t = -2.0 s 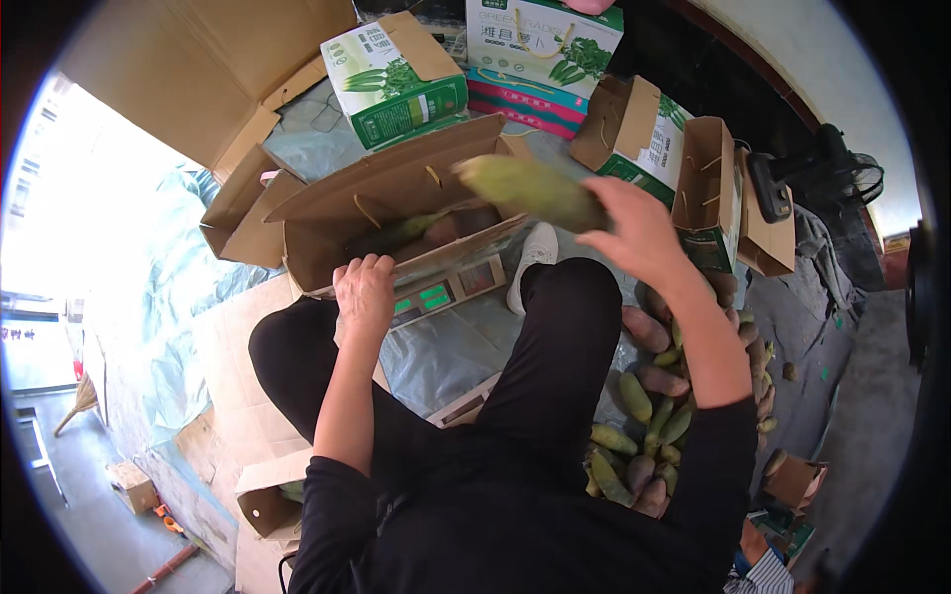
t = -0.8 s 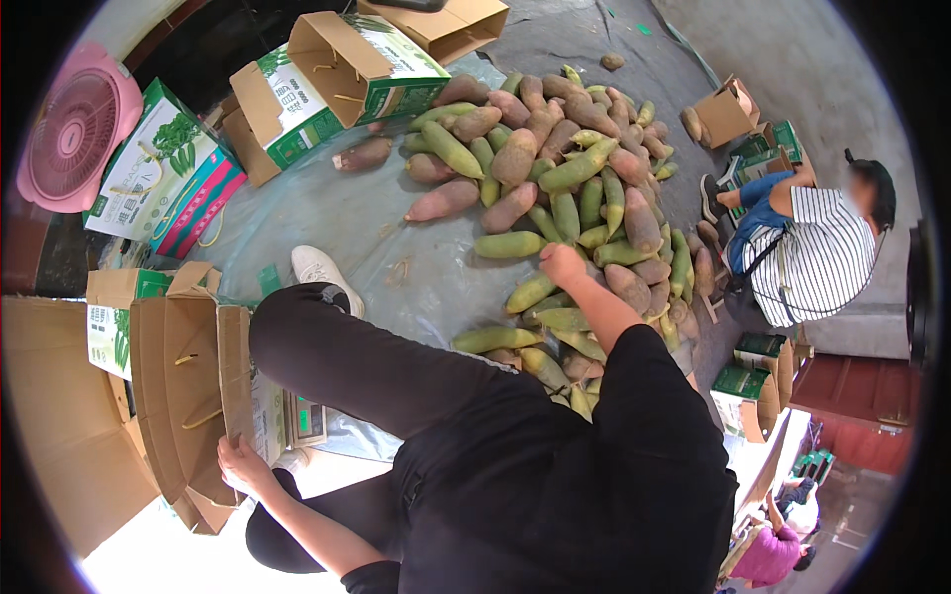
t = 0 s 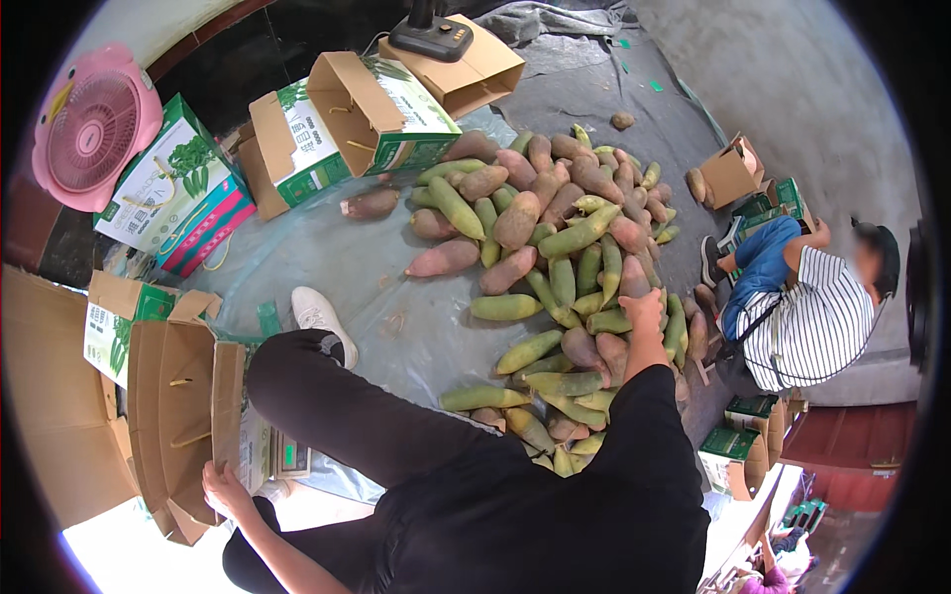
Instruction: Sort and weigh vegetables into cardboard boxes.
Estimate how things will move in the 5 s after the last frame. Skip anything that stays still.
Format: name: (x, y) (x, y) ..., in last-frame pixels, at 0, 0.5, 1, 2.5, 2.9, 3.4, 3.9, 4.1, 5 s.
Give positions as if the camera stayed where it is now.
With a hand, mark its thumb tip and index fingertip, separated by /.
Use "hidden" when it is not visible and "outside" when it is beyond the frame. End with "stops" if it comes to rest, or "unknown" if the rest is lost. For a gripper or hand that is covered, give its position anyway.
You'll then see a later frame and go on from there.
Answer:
long reddish radish: (635, 279) (608, 307) (420, 295) hidden hidden hidden hidden hidden hidden
brownish-red radish: (612, 356) (612, 356) (612, 356) (612, 356) (612, 356) (611, 351) (611, 346) (611, 347) (591, 285)
left hand: (224, 466)/(212, 463) (228, 465)/(215, 460) (223, 473)/(201, 460) (227, 485)/(219, 477) (222, 480)/(213, 472) (217, 476)/(207, 470) (210, 478)/(198, 472) (212, 479)/(199, 470) (224, 488)/(206, 478)
right hand: (623, 299)/(657, 295) (612, 303)/(614, 310) (490, 278)/(495, 270) (217, 342)/(207, 325) (463, 332)/(466, 334) (591, 296)/(593, 291) (607, 352)/(619, 331) (609, 351)/(619, 331) (586, 283)/(607, 258)

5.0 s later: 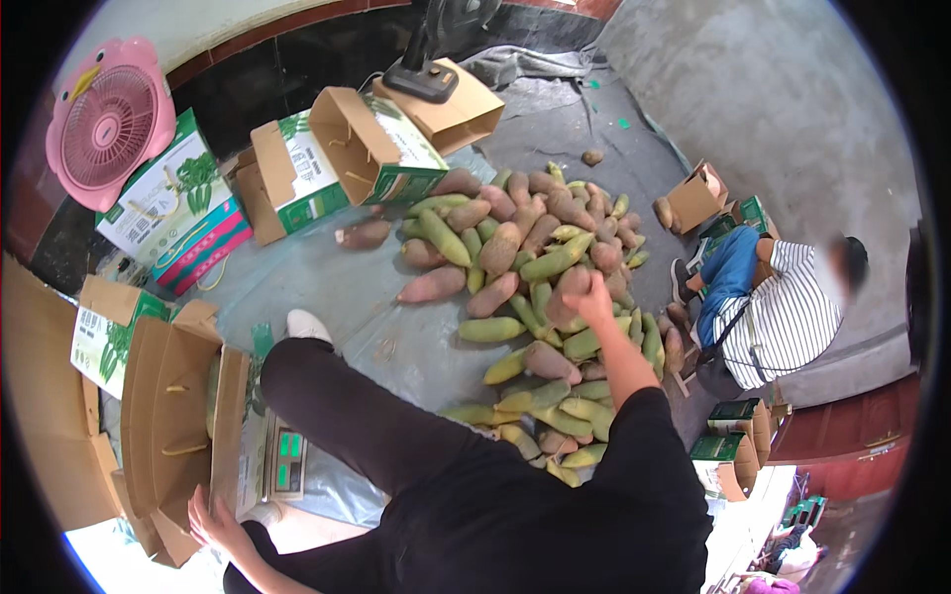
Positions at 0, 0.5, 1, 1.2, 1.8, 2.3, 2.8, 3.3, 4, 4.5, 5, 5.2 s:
brownish-red radish: (569, 298) (352, 230) (178, 415) (205, 433) stops
plump green radish: (490, 328) (490, 328) (490, 328) (490, 328) (490, 328) (490, 328) (490, 328) (486, 336) (486, 335) (372, 258) (143, 415) (157, 456)
right hand: (564, 297)/(582, 274) (361, 246)/(369, 190) (172, 429)/(167, 379) (171, 435)/(156, 397) (457, 365)/(461, 366) (478, 387)/(478, 382) (484, 343)/(481, 325) (482, 345)/(475, 324) (487, 347)/(479, 329) (392, 249)/(392, 222) (157, 388)/(141, 346) (164, 444)/(149, 410)

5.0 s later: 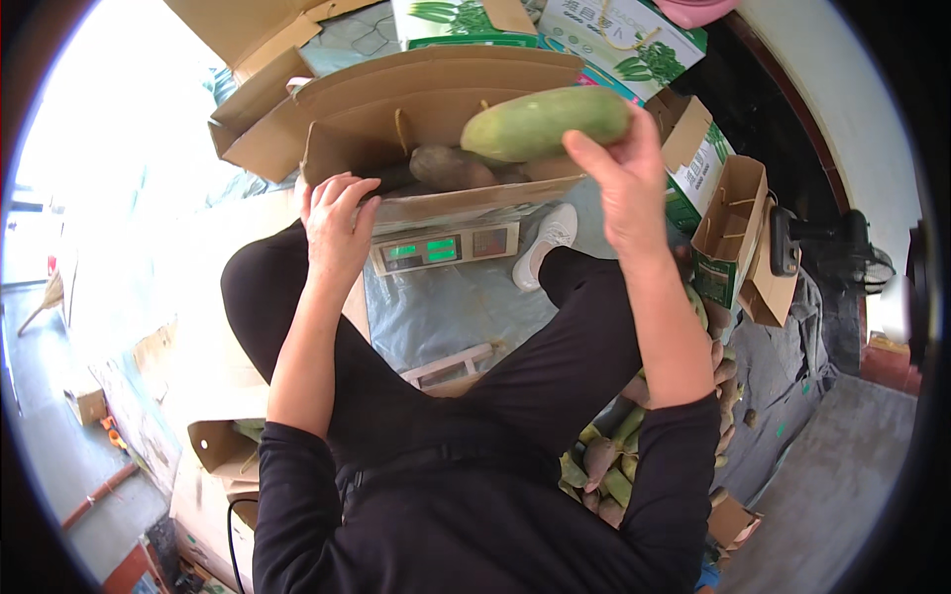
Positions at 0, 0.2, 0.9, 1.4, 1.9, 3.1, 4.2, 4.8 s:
plump green radish: (545, 123) (455, 129) (392, 186) stops
cardboard box of radishes: (227, 448) (227, 448) (227, 448) (227, 448) (254, 446) (260, 434) (271, 427) (282, 446)
left hand: (376, 201)/(374, 184) (379, 202)/(377, 184) (340, 193)/(340, 171) (212, 369)/(202, 359) (268, 445)/(253, 443) (278, 460)/(275, 455) (301, 463)/(301, 463) (294, 490)/(294, 494)
right hand: (572, 137)/(600, 100) (461, 136)/(487, 103) (624, 137)/(625, 127) (628, 140)/(628, 130) (628, 133)/(627, 124) (617, 136)/(617, 128) (617, 141)/(617, 133) (615, 144)/(615, 136)

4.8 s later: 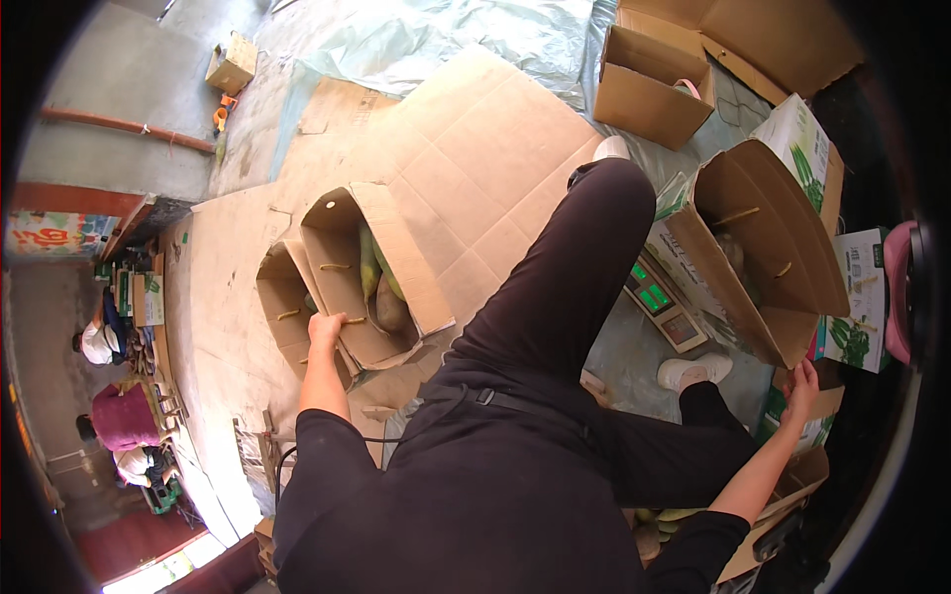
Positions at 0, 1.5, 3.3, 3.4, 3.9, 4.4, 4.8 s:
cardboard box of radishes: (374, 275) (397, 270) stops
left hand: (342, 313)/(336, 315) (587, 246)/(597, 210) (614, 277)/(636, 249) (613, 277)/(636, 249) (611, 276)/(631, 251) (608, 272)/(625, 248) (610, 267)/(627, 244)
right hand: (799, 363)/(802, 358) (706, 377)/(706, 375) (702, 370)/(705, 367) stops

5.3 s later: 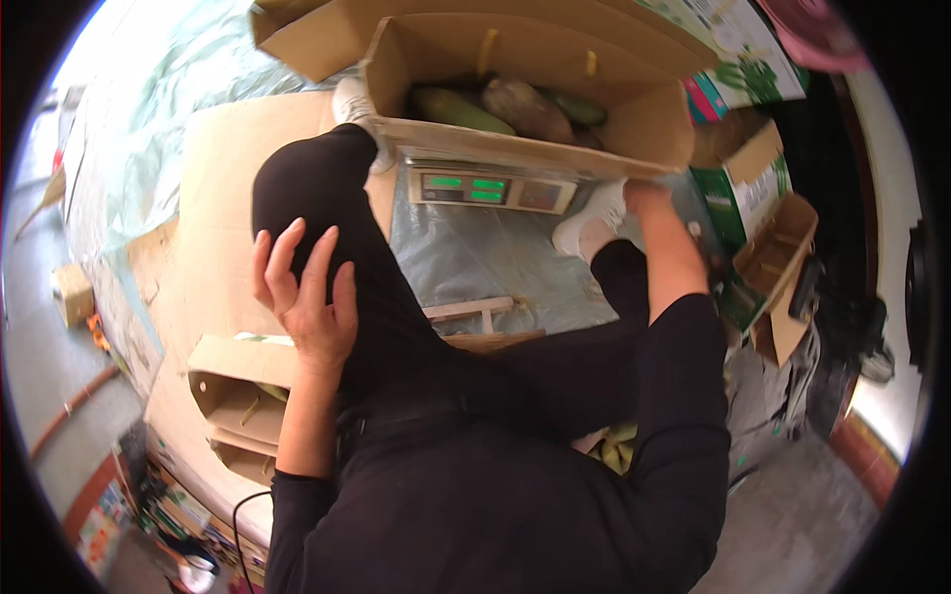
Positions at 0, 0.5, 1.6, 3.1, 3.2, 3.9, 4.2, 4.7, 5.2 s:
plump purple-red radish: hidden (598, 440) (586, 442) (628, 91) (625, 91) (598, 129) stops
green radish with root: hidden (565, 437) (565, 437) (565, 437) (565, 437) (565, 437) (565, 437) (555, 432) (548, 428)
left hand: (339, 264)/(331, 233) (332, 253)/(326, 227) (337, 260)/(338, 235) (347, 268)/(342, 242) (347, 268)/(342, 242) (340, 255)/(338, 228) (353, 218)/(351, 189) (363, 209)/(366, 182) (383, 205)/(394, 164)
right hand: (633, 194)/(633, 189) (702, 283)/(703, 269) (573, 428)/(601, 420) (630, 95)/(673, 53) (641, 86)/(681, 63) (655, 335)/(661, 332) (597, 419)/(606, 419) (531, 422)/(548, 398) (535, 415)/(548, 395)

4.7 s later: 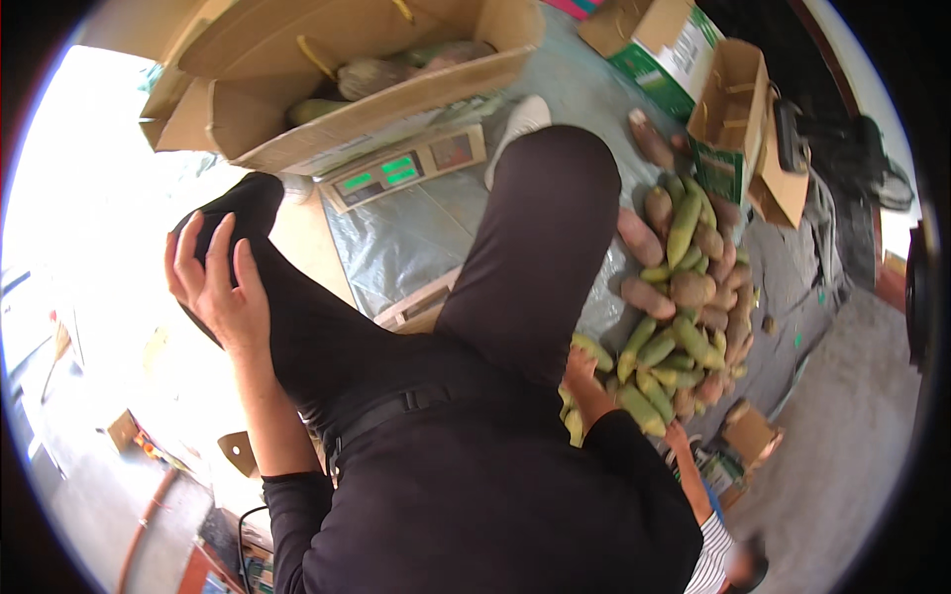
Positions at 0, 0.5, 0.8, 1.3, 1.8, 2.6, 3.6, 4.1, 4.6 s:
green radish with root: (577, 382) (577, 379) (617, 325) (663, 27) (391, 43) stops
left hand: (242, 236)/(233, 215) (256, 227)/(244, 190) (294, 198)/(282, 148) (294, 195)/(284, 148) (291, 195)/(281, 150) (280, 187)/(277, 143) (273, 177)/(271, 141) (273, 180)/(276, 141) (281, 171)/(285, 125)
right hand: (556, 379)/(566, 349) (563, 370)/(569, 346) (619, 319)/(633, 311) (706, 37)/(744, 10) (599, 54)/(606, 34) (563, 357)/(562, 354) (625, 320)/(626, 321) (659, 293)/(646, 309) (648, 288)/(645, 299)

